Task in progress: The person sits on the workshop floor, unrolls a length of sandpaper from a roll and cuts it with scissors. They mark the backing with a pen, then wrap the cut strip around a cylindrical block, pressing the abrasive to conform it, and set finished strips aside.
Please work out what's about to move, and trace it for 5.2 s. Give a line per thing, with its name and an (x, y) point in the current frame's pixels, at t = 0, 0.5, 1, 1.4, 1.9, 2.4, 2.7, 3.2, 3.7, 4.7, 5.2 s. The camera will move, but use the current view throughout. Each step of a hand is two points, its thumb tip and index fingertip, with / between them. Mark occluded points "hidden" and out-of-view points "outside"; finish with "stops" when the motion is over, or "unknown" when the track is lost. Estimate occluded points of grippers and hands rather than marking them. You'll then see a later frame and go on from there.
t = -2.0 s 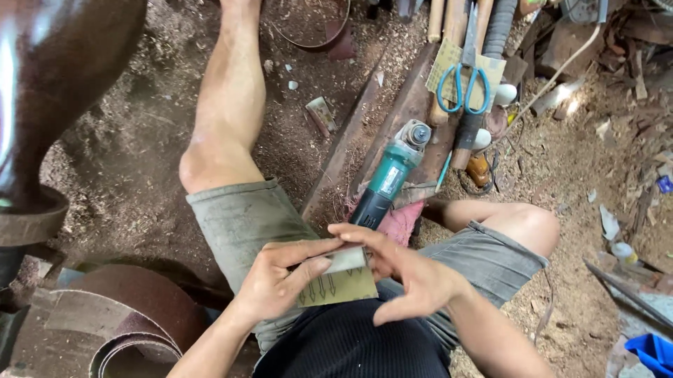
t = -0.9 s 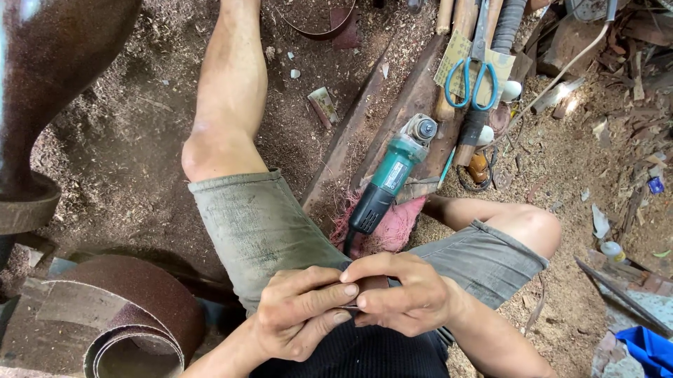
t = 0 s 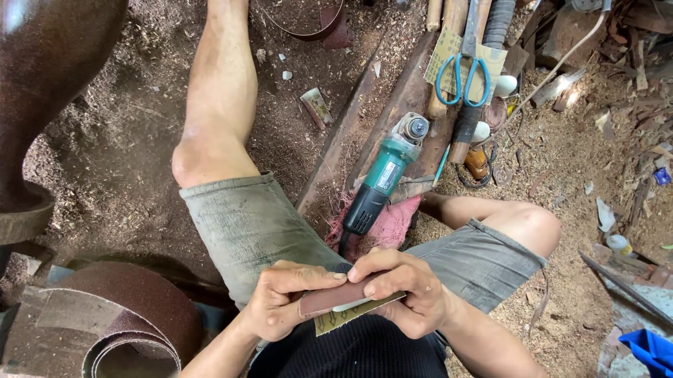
small red sandpaper piece with olive backing: (349, 299) (358, 280) (354, 282) (335, 255) (348, 232) (337, 223) (334, 208) (345, 203) (344, 212) (318, 205) (317, 187)
white cylindrical block: (350, 306) (347, 288) (344, 272) (341, 260) (354, 244) hidden hidden hidden (342, 217) (321, 212) (318, 194)
teal-handled scissors: (466, 62) (466, 62) (466, 62) (466, 62) (466, 62) (466, 62) (466, 62) (466, 62) (466, 62) (468, 58) (486, 101)
left hand: (330, 303)/(341, 280) (347, 307)/(346, 272) (335, 303)/(347, 277) (334, 266)/(329, 205) (346, 253)/(341, 227) (352, 233)/(353, 216) (350, 224)/(352, 211) (352, 227)/(346, 208) (343, 232)/(342, 227) (322, 224)/(317, 218) (323, 207)/(318, 203)
right hand: (366, 308)/(374, 291) (361, 296)/(370, 291) (370, 292)/(357, 267) (366, 272)/(359, 262) (358, 272)/(362, 254) (351, 257)/(350, 237) (346, 244)/(346, 225) (353, 239)/(350, 225) (367, 238)/(354, 242) (441, 85)/(466, 68) (455, 120)/(478, 97)

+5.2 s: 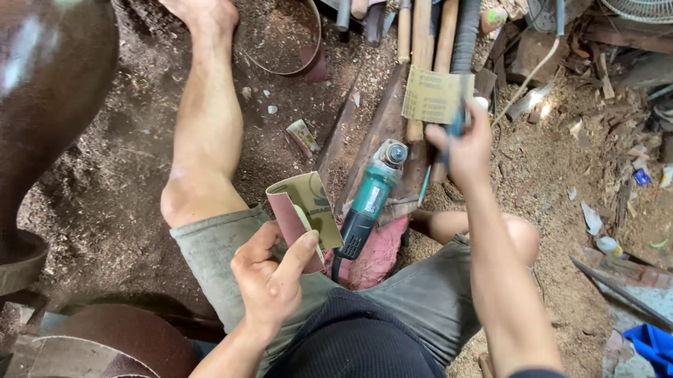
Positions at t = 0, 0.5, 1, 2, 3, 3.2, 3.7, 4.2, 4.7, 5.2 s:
small red sandpaper piece with olive backing: (303, 216) (296, 214) (293, 227) (297, 236) (335, 254) (332, 254) (324, 253) (305, 254) (319, 269) (312, 273)
white cylindrical block: (304, 223) (302, 229) (301, 236) (305, 248) hidden hidden (327, 262) (310, 259) (322, 264) (334, 268)
teal-handled scissors: (456, 121) (361, 291) (356, 294) (369, 299) (381, 289) (381, 289) (396, 275) (388, 232) (422, 236) (422, 236)
left hand: (309, 235)/(305, 231) (309, 235)/(294, 239) (308, 248)/(294, 249) (317, 262)/(301, 255) (349, 278)/(334, 269) (349, 279)/(333, 269) (341, 273)/(333, 257) (311, 283)/(325, 259) (324, 302)/(336, 253) (319, 316)/(326, 297)
right hand: (433, 134)/(452, 111) (354, 336)/(342, 250) (338, 338)/(339, 257) (339, 313)/(347, 265) (355, 282)/(352, 252) (359, 282)/(352, 254) (371, 263)/(376, 244) (381, 251)/(393, 228) (338, 352)/(340, 281) (343, 318)/(334, 302)

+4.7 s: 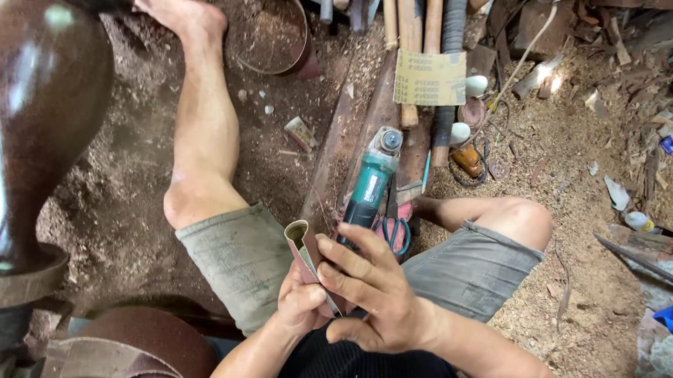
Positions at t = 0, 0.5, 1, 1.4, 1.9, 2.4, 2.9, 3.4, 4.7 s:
small red sandpaper piece with olive backing: (308, 257) (302, 261) (327, 256) (343, 246) (341, 291) (313, 236) (323, 223) (325, 215) (272, 204)
white cylindrical block: (309, 251) (321, 255) (333, 259) (328, 252) (322, 244) (316, 236) (329, 236) (336, 230) (291, 226)
teal-handled scissors: (392, 218) (392, 218) (392, 218) (392, 218) (392, 218) (392, 218) (392, 218) hidden (421, 262)
left hand: (316, 289)/(329, 242) (311, 303)/(321, 285) (340, 289)/(349, 273) (357, 279)/(361, 249) (355, 308)/(360, 283) (326, 260)/(339, 243) (322, 249)/(337, 228) (326, 251)/(335, 225) (291, 228)/(288, 204)
right hand: (327, 335)/(324, 266) (332, 303)/(318, 286) (364, 300)/(352, 274) (358, 271)/(351, 228) (350, 299)/(333, 264) (363, 291)/(353, 225) (350, 274)/(361, 221) (351, 248)/(370, 194) (404, 290)/(430, 244)

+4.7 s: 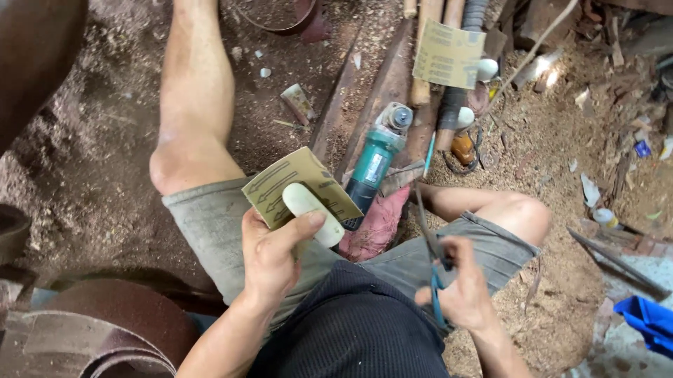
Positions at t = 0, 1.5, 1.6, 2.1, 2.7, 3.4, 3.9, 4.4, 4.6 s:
small red sandpaper piece with olive backing: (298, 189) (413, 169) (412, 167) (436, 128) (417, 158) (404, 221) (395, 241) (390, 229) (360, 192)
white cylindrical block: (312, 214) hidden hidden (423, 154) stops
teal-handled scissors: (437, 262) (411, 205) stops
yellow-stained white rounded block: hidden hidden hidden (496, 110) (413, 178) (389, 227) (393, 228) (396, 229) (357, 200)
left hand: (316, 217)/(313, 191) (399, 168)/(400, 151) (398, 163)/(401, 148) (444, 129)/(426, 120) (393, 165)/(411, 165) (389, 214)/(396, 209) (393, 236)/(393, 223) (381, 237)/(380, 210) (359, 207)/(354, 188)
right hand: (412, 288)/(440, 243) (433, 125)/(432, 118) (440, 122)/(436, 111) (506, 111)/(504, 95) (426, 180)/(433, 158) (413, 255)/(403, 197) (392, 256)/(404, 229) (385, 247)/(403, 208) (379, 240)/(403, 187)

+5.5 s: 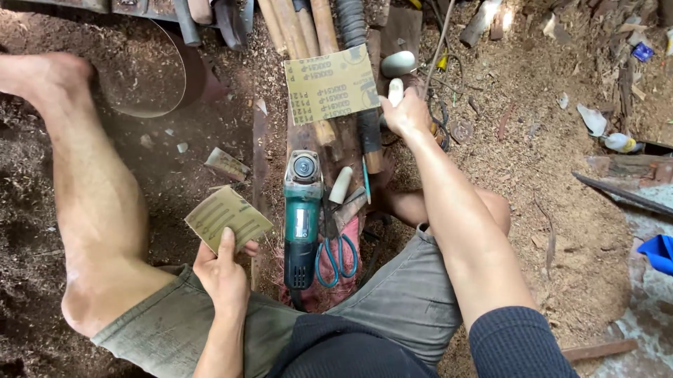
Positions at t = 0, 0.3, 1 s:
small red sandpaper piece with olive backing: (227, 219) (228, 214) (273, 230)
white cylindrical block: (341, 185) (341, 185) (254, 270)
left hand: (227, 230)/(235, 224) (224, 223)/(232, 217) (240, 252)/(265, 240)
right hand: (381, 100)/(405, 99) (379, 139)/(392, 153) (267, 281)/(272, 258)

